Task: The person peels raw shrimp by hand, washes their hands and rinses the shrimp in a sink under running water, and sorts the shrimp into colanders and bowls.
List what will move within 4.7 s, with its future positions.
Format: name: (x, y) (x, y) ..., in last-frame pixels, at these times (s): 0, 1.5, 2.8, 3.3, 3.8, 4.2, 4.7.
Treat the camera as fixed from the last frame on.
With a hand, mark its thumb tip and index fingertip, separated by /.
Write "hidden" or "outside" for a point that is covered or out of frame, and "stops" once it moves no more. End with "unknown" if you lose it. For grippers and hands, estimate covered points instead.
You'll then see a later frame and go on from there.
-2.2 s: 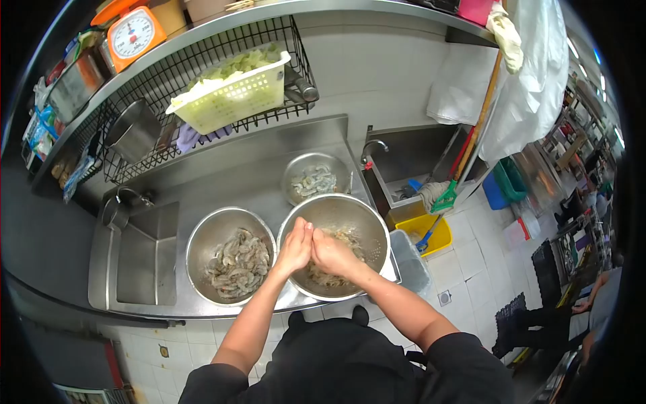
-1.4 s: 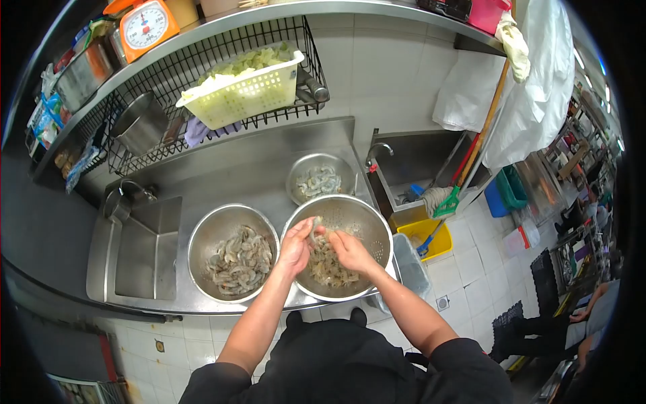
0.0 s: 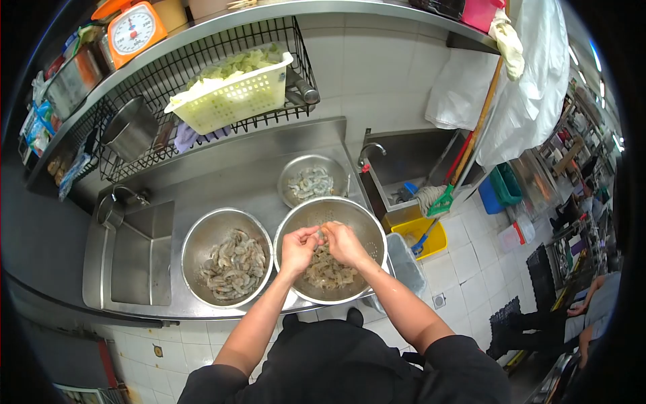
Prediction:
raw grey shrimp: hidden hidden hidden (277, 234) (311, 243) (298, 234) (307, 230)
left hand: (317, 233)/(318, 226) (314, 233)/(312, 227) (222, 255)/(221, 251) (279, 227)/(278, 218) (315, 223)/(314, 232) (290, 217)/(301, 224) (302, 225)/(306, 220)
right hand: (327, 229)/(326, 231) (321, 232)/(321, 229) (321, 264)/(321, 260) (287, 250)/(289, 234) (314, 252)/(318, 247) (320, 249)/(325, 246) (308, 242)/(309, 236)

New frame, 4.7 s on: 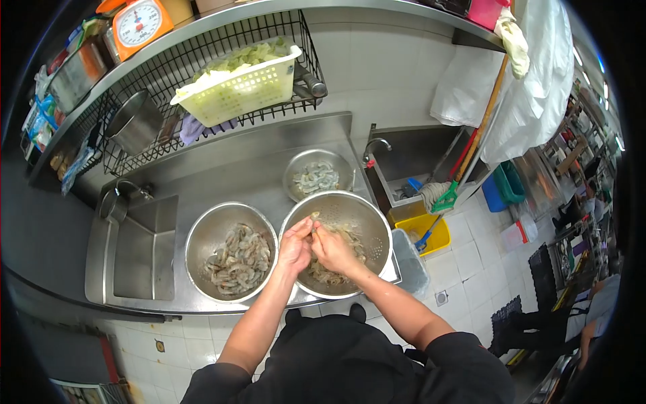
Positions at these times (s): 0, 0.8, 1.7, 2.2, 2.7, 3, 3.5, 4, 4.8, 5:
raw grey shrimp: (313, 224) (320, 232) (321, 238) (320, 237) (323, 237) (327, 238) hidden hidden hidden hidden
left hand: (308, 219)/(312, 214) (315, 228)/(319, 221) (319, 233)/(320, 231) (317, 231)/(318, 229) (320, 233)/(320, 231) (320, 235)/(319, 232) (268, 194)/(266, 189) (240, 274)/(244, 263) (236, 265)/(238, 263) (253, 245)/(252, 240)
right hand: (314, 236)/(315, 230) (331, 233)/(331, 234) (324, 235)/(328, 234) (322, 237)/(325, 235) (325, 236)/(326, 235) (333, 235)/(330, 238) (342, 250)/(336, 243) (318, 257)/(319, 257) (320, 251)/(320, 237) (307, 249)/(306, 233)

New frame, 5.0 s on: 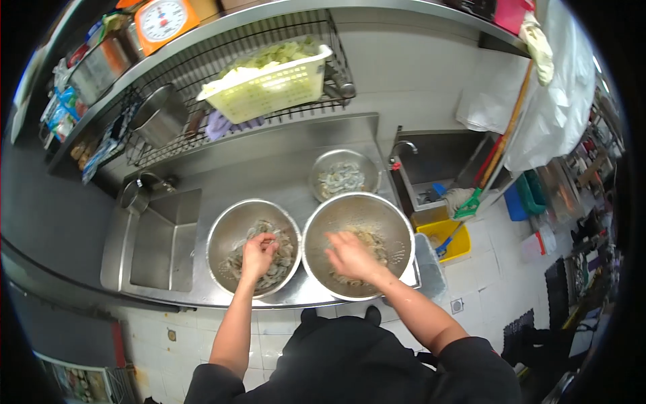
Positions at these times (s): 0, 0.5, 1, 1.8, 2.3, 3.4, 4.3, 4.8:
raw grey shrimp: (268, 243) (338, 235) (336, 227) (339, 231) (346, 226) (341, 228) (345, 229) (344, 233)
left hand: (275, 243)/(275, 237) (338, 219)/(335, 223) (329, 213)/(339, 212) (337, 231)/(342, 221) (338, 230)/(344, 214) (340, 224)/(342, 218) (343, 223)/(342, 220) (343, 226)/(344, 225)
right hand: (329, 250)/(330, 234) (338, 245)/(342, 240) (345, 239)/(347, 235) (352, 240)/(356, 237) (349, 216)/(345, 217) (348, 217)/(348, 221) (353, 228)/(347, 222) (350, 229)/(352, 226)

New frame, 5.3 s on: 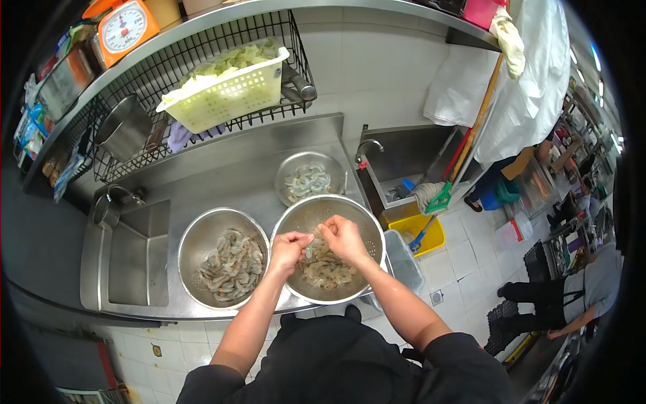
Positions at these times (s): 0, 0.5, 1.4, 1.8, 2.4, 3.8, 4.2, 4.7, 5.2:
left hand: (311, 234)/(310, 236) (313, 230)/(316, 231) (280, 250)/(281, 245) (133, 204)/(135, 201) (138, 201)/(141, 199) (139, 221)/(140, 217) (126, 209)/(129, 206) (143, 191)/(145, 196) (192, 241)/(190, 237)
right hand: (320, 228)/(325, 229) (322, 237)/(317, 230) (324, 189)/(323, 180) (212, 214)/(211, 212) (131, 220)/(132, 220) (131, 219)/(132, 221) (125, 212)/(126, 209) (170, 233)/(173, 232) (238, 249)/(239, 246)

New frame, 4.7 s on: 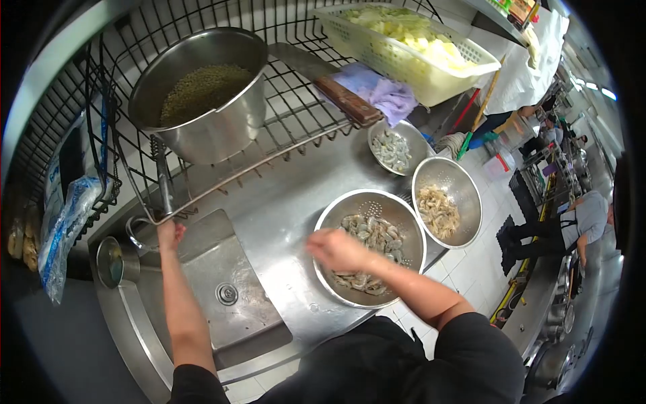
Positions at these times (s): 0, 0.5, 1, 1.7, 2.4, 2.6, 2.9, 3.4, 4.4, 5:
raw grey shrimp: hidden hidden (398, 221) (454, 196) (444, 194) (447, 193) (445, 196) (444, 201) (443, 205) (452, 202)
left hand: (170, 212)/(175, 217) (320, 247)/(312, 243) (402, 221)/(395, 218) (456, 193)/(452, 189) (439, 182)/(442, 185) (445, 187)/(444, 183) (442, 192)/(438, 185) (440, 193)/(433, 189) (434, 194)/(432, 191) (439, 193)/(440, 191)
right hand: (313, 249)/(311, 245) (365, 233)/(361, 230) (404, 222)/(401, 217) (458, 197)/(457, 190) (462, 189)/(457, 187) (456, 197)/(449, 201) (453, 202)/(445, 199) (452, 202)/(447, 203) (456, 202)/(452, 202) (466, 203)/(464, 203)

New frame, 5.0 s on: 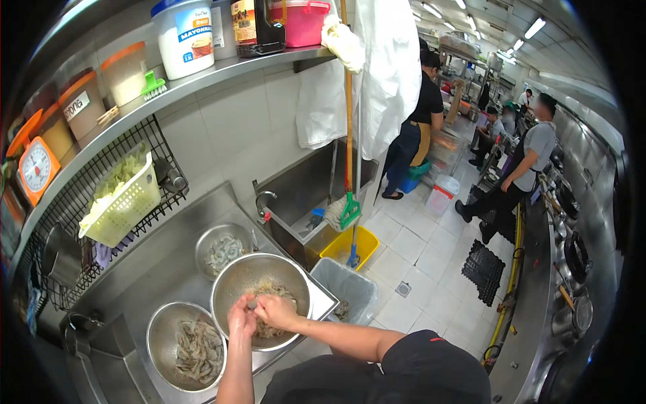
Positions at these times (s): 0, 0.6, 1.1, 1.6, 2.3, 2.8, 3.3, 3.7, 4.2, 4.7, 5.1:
raw grey shrimp: (252, 303) (242, 309) (247, 305) (250, 300) (247, 309) (240, 309) (251, 312) (254, 307) (258, 297) hidden hidden
left hand: (244, 294)/(248, 292) (236, 300)/(238, 296) (248, 308)/(249, 297) (247, 299)/(247, 291) (243, 306)/(243, 304) (237, 308)/(238, 304) (248, 306)/(249, 302) (246, 303)/(249, 300) (239, 305)/(238, 303) (198, 338)/(199, 336) (197, 352)/(198, 349)
right hand: (257, 303)/(262, 302) (253, 311)/(256, 308) (249, 296)/(251, 297) (251, 290)/(253, 294) (248, 302)/(245, 303) (244, 307)/(239, 305) (256, 309)/(255, 305) (250, 298)/(252, 298) (258, 297)/(254, 293) (216, 288)/(215, 291) (215, 328)/(218, 327)

